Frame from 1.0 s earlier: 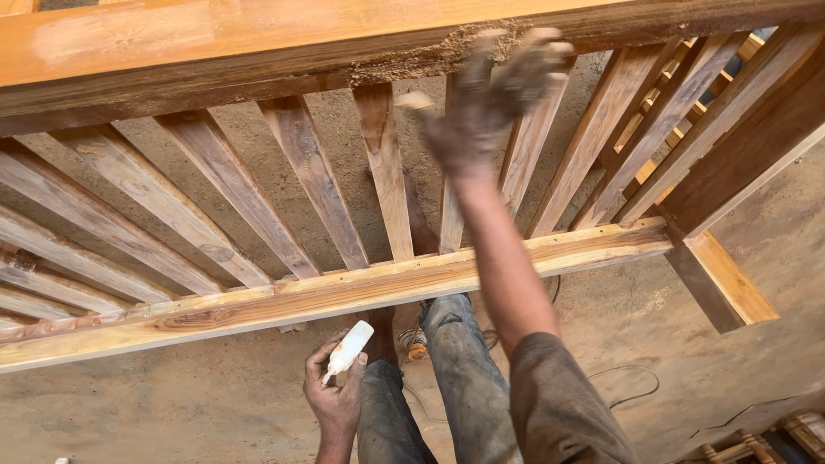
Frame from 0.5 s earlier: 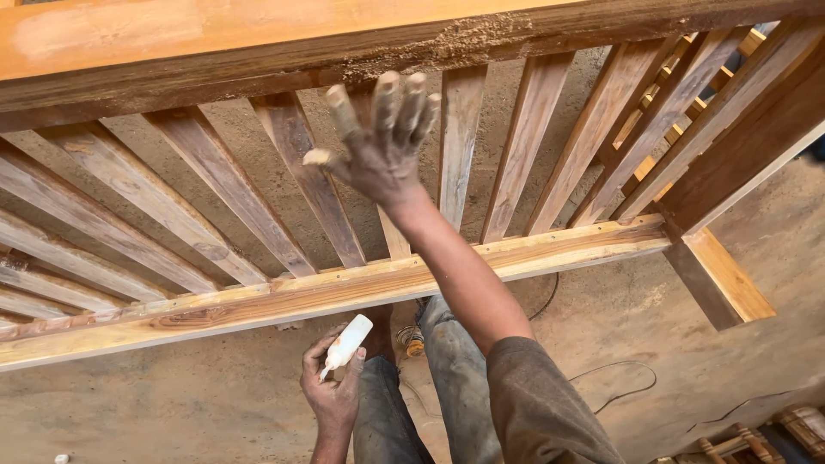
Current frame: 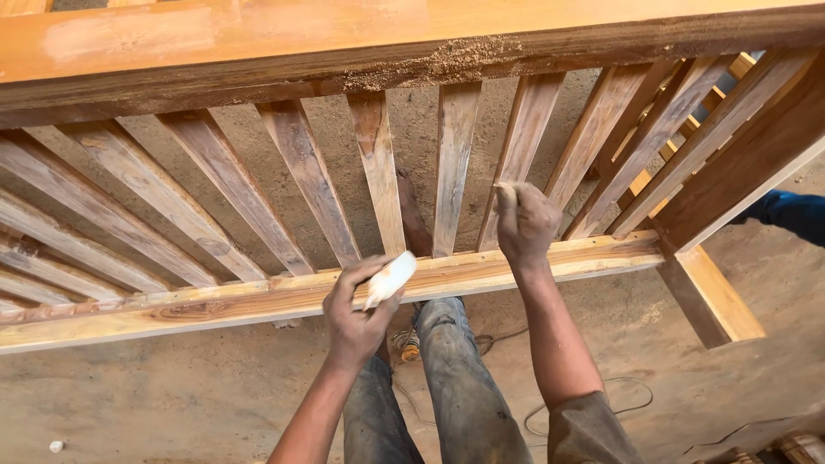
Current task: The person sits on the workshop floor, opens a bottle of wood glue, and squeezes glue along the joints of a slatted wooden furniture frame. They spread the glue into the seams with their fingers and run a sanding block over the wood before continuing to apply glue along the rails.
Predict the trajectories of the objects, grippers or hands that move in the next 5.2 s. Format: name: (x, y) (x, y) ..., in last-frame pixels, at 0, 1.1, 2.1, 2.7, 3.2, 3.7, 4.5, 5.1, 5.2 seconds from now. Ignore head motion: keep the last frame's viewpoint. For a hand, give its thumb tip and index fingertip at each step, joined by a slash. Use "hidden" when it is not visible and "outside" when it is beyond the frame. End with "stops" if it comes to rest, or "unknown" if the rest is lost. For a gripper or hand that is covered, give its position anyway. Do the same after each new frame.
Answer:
small white plastic glue bottle: (389, 280) (364, 289) (370, 296) (367, 298) (388, 280) (528, 152) (541, 87) (555, 88) (551, 88)
left hand: (402, 290)/(379, 268) (376, 300)/(352, 278) (381, 309)/(358, 288) (378, 310)/(355, 290) (396, 298)/(374, 272) (416, 314)/(387, 274) (401, 386)/(371, 342) stops
right hand: (477, 191)/(514, 162) (398, 114)/(456, 58) (369, 123)/(417, 69) (353, 163)/(345, 133) (407, 268)/(403, 248) (518, 173)/(547, 148) (532, 108)/(568, 81) (547, 110)/(584, 84) (546, 109)/(581, 85)

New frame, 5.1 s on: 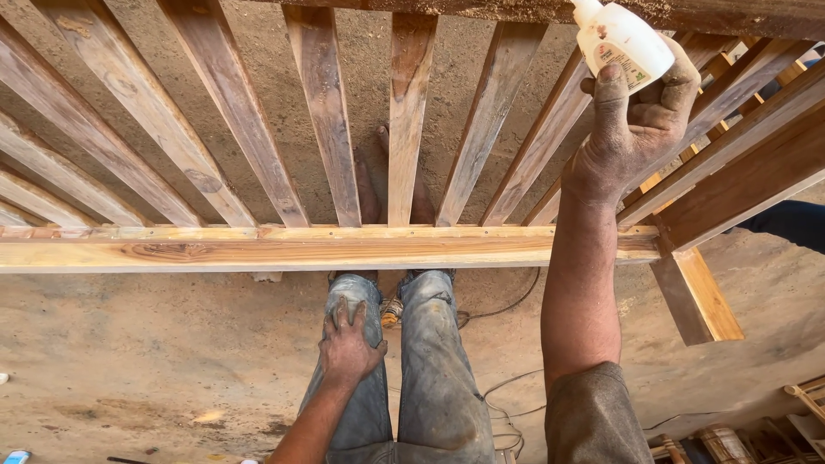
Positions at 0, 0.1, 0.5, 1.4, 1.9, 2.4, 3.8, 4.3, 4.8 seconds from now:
small white plastic glue bottle: (623, 48) (618, 47) (626, 53) (618, 55) (596, 41) (597, 42) (590, 41) (595, 39) (505, 124)
left hand: (385, 349)/(359, 302) (385, 348)/(359, 302) (385, 346)/(358, 302) (384, 346)/(360, 301) (386, 346)/(361, 300) (386, 345)/(361, 301) (386, 344)/(361, 301) (386, 345)/(360, 301) (386, 326)/(360, 292)
right hand: (609, 71)/(654, 48) (608, 69)/(650, 49) (620, 77)/(651, 53) (613, 83)/(642, 57) (598, 65)/(620, 50) (597, 65)/(620, 53) (589, 66)/(615, 50) (594, 65)/(615, 51) (492, 141)/(512, 105)

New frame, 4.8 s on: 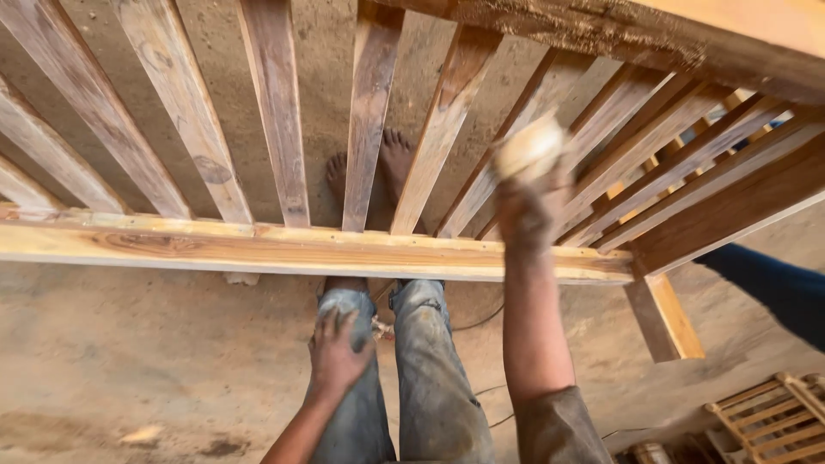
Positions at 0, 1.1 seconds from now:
small white plastic glue bottle: (530, 150) (305, 380)
left hand: (377, 336)/(352, 301) (314, 375)/(295, 371)
right hand: (516, 164)/(537, 133) (252, 266)/(247, 263)

